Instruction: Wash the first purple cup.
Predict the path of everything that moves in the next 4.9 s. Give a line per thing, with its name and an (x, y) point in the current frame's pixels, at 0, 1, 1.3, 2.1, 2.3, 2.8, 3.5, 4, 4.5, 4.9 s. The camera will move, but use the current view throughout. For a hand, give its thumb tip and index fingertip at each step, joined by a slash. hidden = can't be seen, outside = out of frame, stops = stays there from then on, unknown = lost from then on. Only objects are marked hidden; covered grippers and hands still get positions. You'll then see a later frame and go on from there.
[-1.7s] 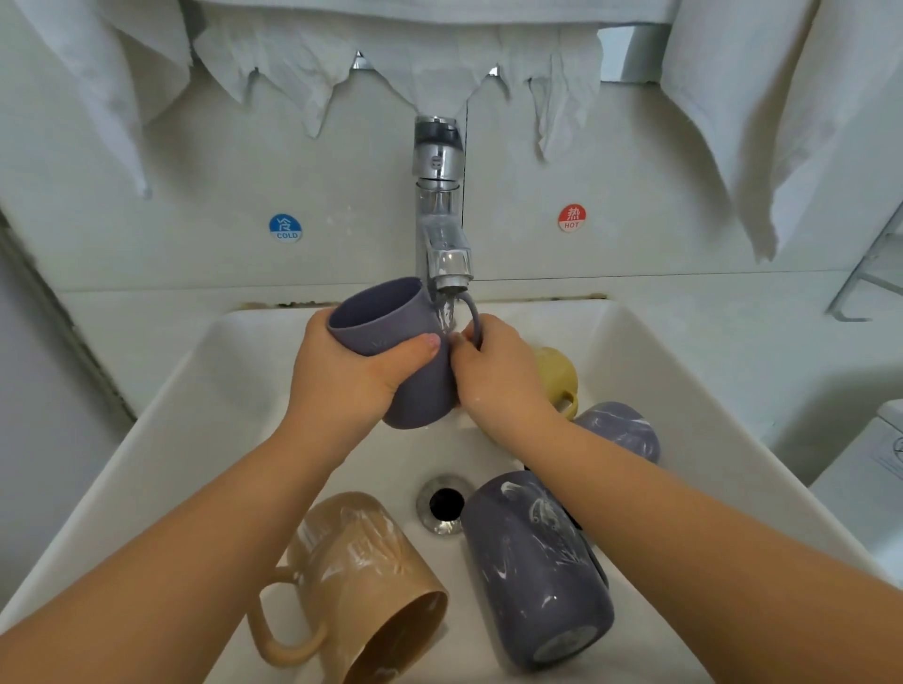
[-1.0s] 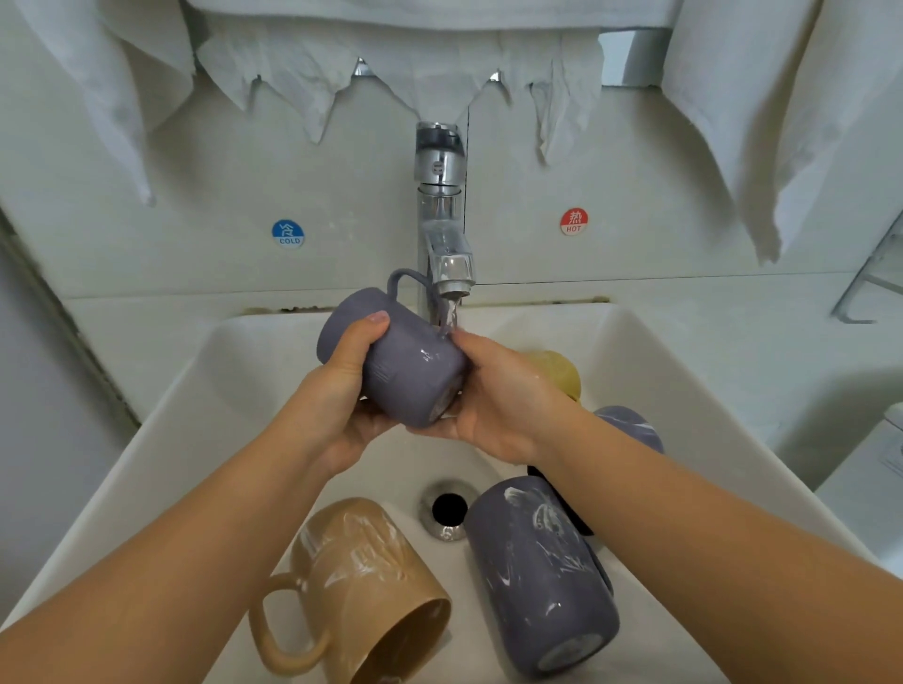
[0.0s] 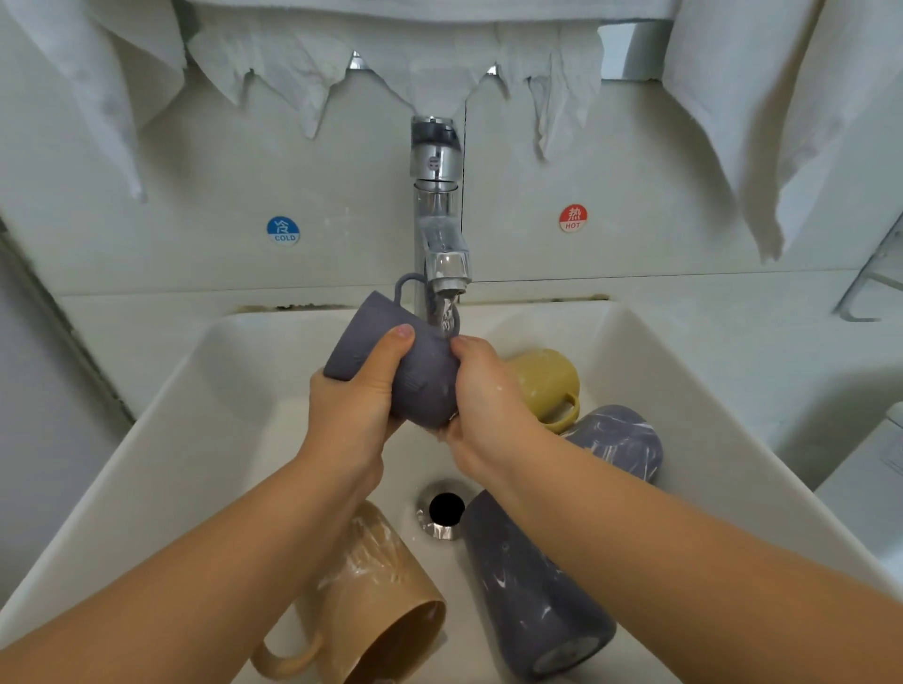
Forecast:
small purple mug: (398, 362) (384, 359) (395, 356) (391, 376) (408, 369) (425, 367) (444, 360) (403, 385) (415, 377) (419, 386)
left hand: (403, 331)/(391, 337) (390, 333)/(378, 334) (388, 320)/(402, 328) (396, 321)/(419, 345) (390, 314)/(427, 336) (399, 322)/(424, 334) (339, 329)/(371, 358) (399, 322)/(391, 367) (347, 310)/(402, 353) (433, 341)/(433, 369)
right hand: (443, 344)/(416, 344) (421, 399)/(411, 350) (436, 317)/(430, 321) (405, 352)/(410, 332) (415, 327)/(418, 332) (442, 316)/(418, 354) (432, 330)/(445, 333) (409, 340)/(412, 330) (423, 321)/(410, 352) (435, 331)/(424, 341)

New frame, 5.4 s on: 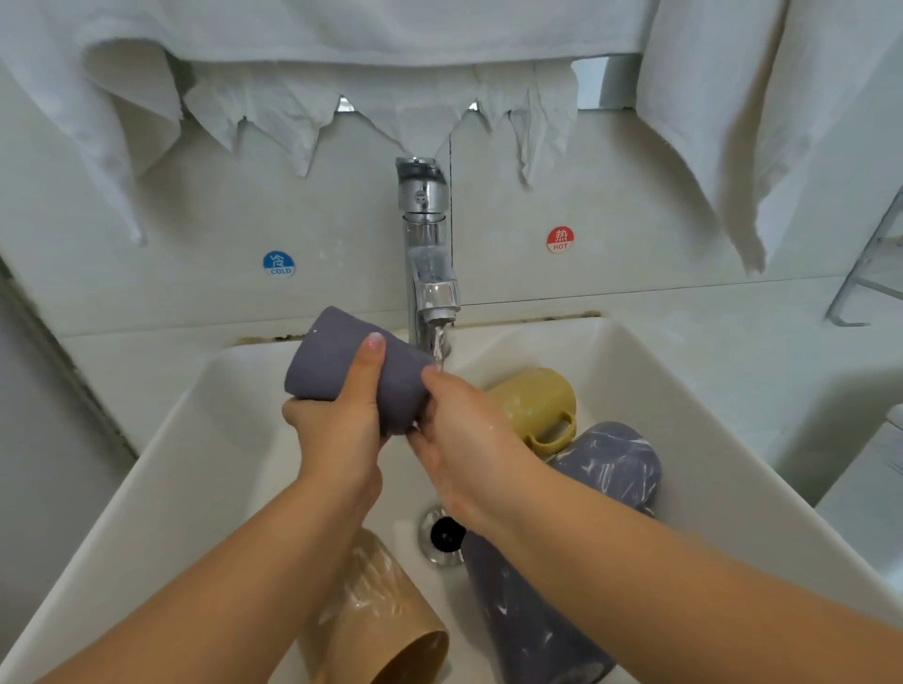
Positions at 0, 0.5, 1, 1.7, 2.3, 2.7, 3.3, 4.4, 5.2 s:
small purple mug: (360, 371) (362, 364) (359, 374) (383, 381) (424, 421) (429, 407) (405, 387) (405, 405) (398, 407)
left hand: (378, 328)/(343, 368) (369, 328)/(377, 350) (349, 330)/(370, 364) (380, 342)/(385, 371) (462, 434)/(406, 364) (450, 457)/(450, 373) (441, 447)/(408, 353) (432, 464)/(406, 367) (422, 473)/(418, 370)
right hand: (419, 376)/(392, 374) (432, 346)/(395, 367) (411, 346)/(392, 360) (445, 380)/(411, 381) (468, 357)/(458, 364) (448, 415)/(450, 393) (431, 407)/(428, 401) (429, 379)/(455, 417) (430, 383)/(456, 417)

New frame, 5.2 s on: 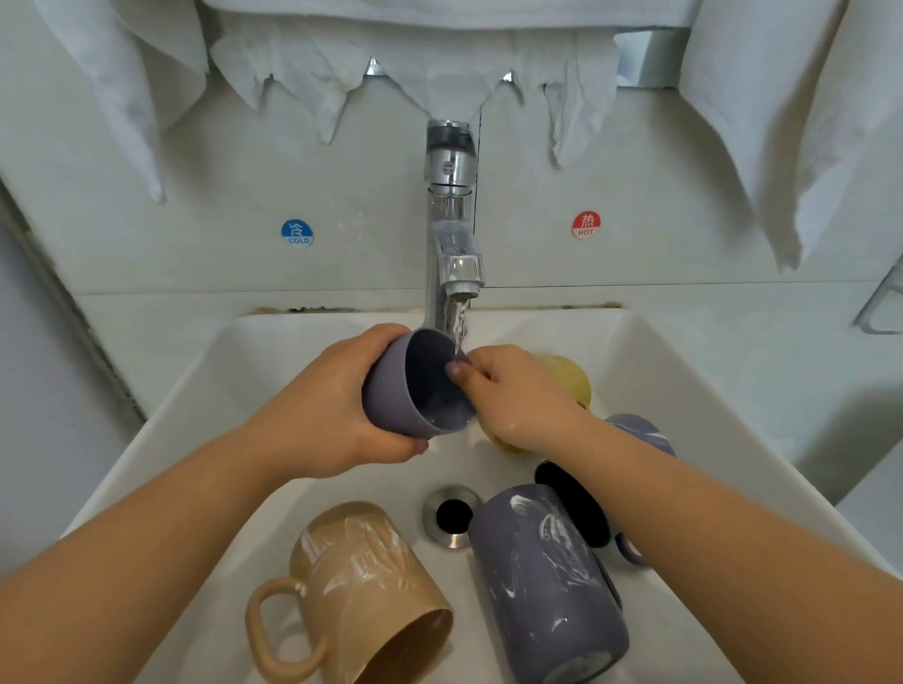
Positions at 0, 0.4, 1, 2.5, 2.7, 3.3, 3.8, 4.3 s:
left hand: (435, 450)/(437, 346) (437, 460)/(455, 357) (446, 446)/(441, 343) (436, 439)/(432, 345) (433, 432)/(424, 350) (432, 419)/(403, 319) (425, 454)/(433, 361) (434, 442)/(432, 351)
right hand: (445, 362)/(472, 397) (442, 365)/(436, 370) (449, 368)/(461, 396) (457, 359)/(465, 383) (460, 380)/(479, 391) (450, 384)/(455, 400) (434, 402)/(444, 388) (444, 416)/(444, 413)

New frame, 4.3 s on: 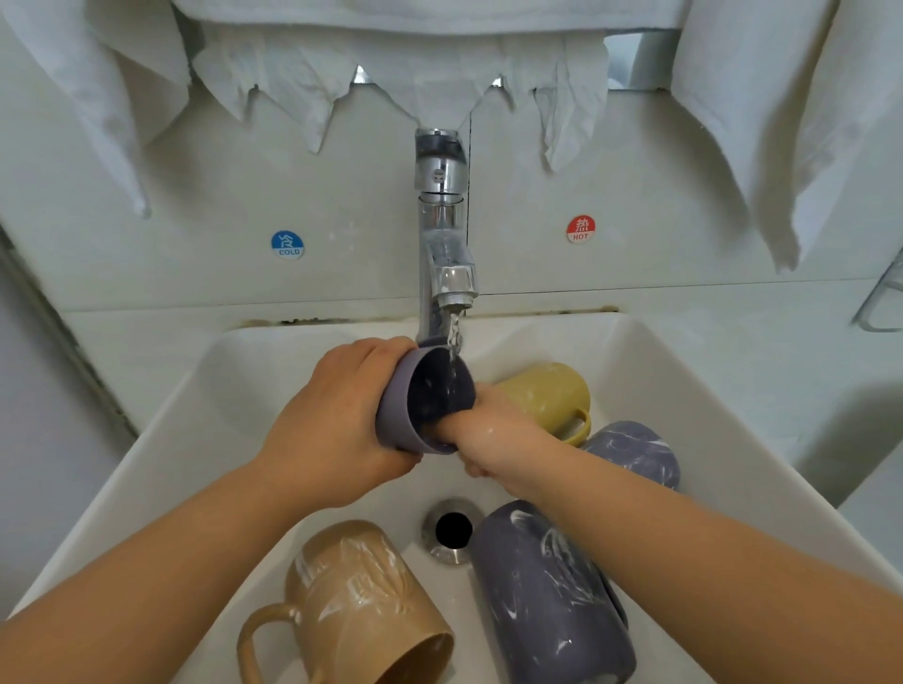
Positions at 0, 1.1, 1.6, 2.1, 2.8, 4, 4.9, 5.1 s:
small purple mug: (419, 401) (424, 390) (416, 397) (435, 406) (435, 414) (414, 424) (433, 412) (420, 413)
left hand: (430, 456)/(427, 363) (440, 438)/(422, 357) (431, 450)/(423, 362) (445, 454)/(437, 366) (446, 467)/(450, 385) (406, 493)/(445, 388) (437, 468)/(456, 386) (420, 480)/(446, 377)
right hand: (441, 428)/(441, 426) (447, 396)/(454, 415) (466, 461)/(408, 444) (465, 464)/(411, 431) (453, 481)/(433, 489) (455, 493)/(451, 492) (446, 476)/(432, 478) (463, 475)/(422, 442)

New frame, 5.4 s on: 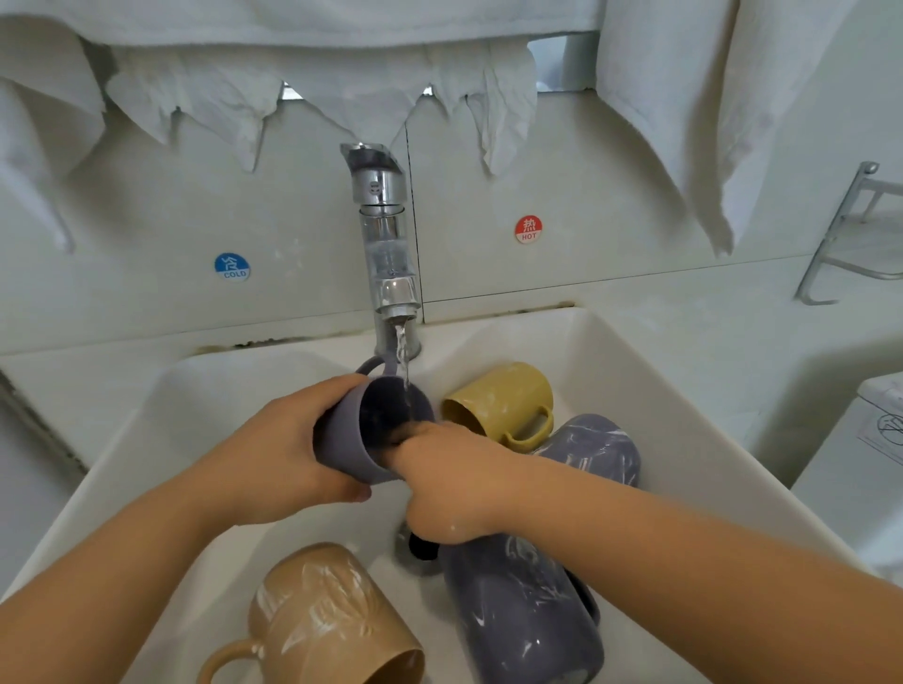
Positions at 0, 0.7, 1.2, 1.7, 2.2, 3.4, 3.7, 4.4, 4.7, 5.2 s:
small purple mug: (368, 430) (396, 424) (380, 449) (372, 425) (382, 429) (394, 409) (425, 380) (421, 400) (426, 404) (404, 399)
left hand: (366, 498)/(392, 394) (410, 477)/(412, 386) (372, 519)/(409, 404) (371, 492)/(394, 387) (390, 494)/(402, 390) (428, 455)/(392, 353) (415, 416)/(377, 359) (451, 426)/(439, 458) (437, 455)/(437, 432) (438, 419)/(405, 456)
right hand: (407, 495)/(386, 479) (401, 480)/(377, 465) (442, 461)/(406, 462) (439, 482)/(379, 461) (416, 406)/(432, 409) (392, 377)/(377, 395) (422, 347)/(424, 362) (417, 375)/(418, 388) (414, 385)/(426, 398) (413, 361)/(414, 394)

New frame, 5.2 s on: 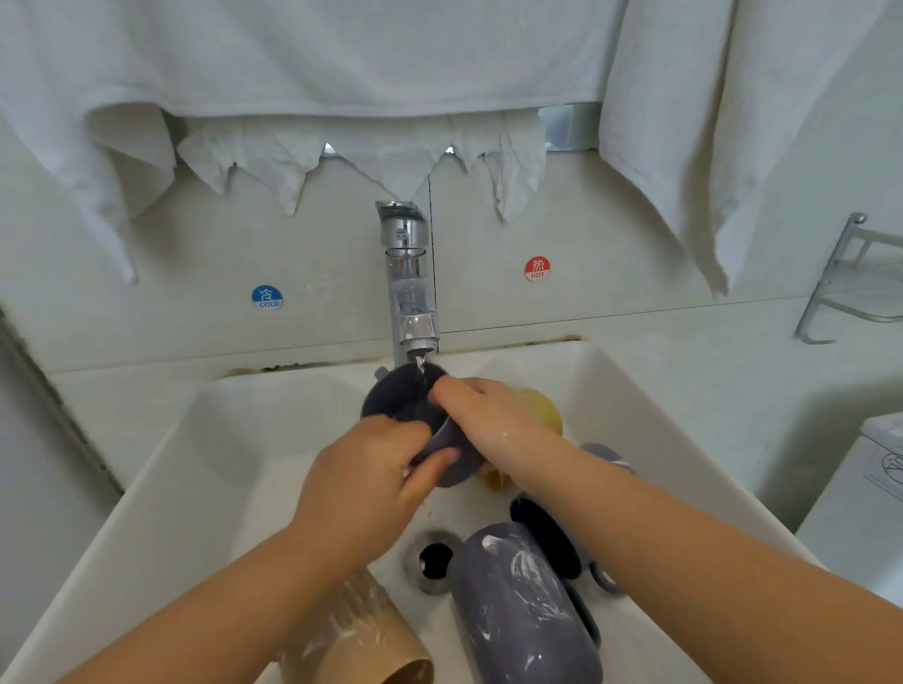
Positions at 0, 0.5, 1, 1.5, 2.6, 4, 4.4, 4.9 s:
small purple mug: (420, 423) (404, 433) (404, 433) (414, 450) (399, 466) (394, 458) (385, 449) (377, 436)
left hand: (452, 443)/(421, 476) (444, 489)/(406, 405) (425, 484)/(399, 401) (417, 502)/(420, 415) (426, 491)/(410, 419) (403, 521)/(398, 416) (382, 506)/(390, 402) (312, 447)/(390, 388)
right hand: (430, 388)/(429, 419) (420, 435)/(403, 423) (434, 443)/(432, 457) (418, 405)/(444, 416) (405, 402)/(416, 417) (367, 475)/(408, 399) (441, 473)/(422, 414) (450, 372)/(473, 424)

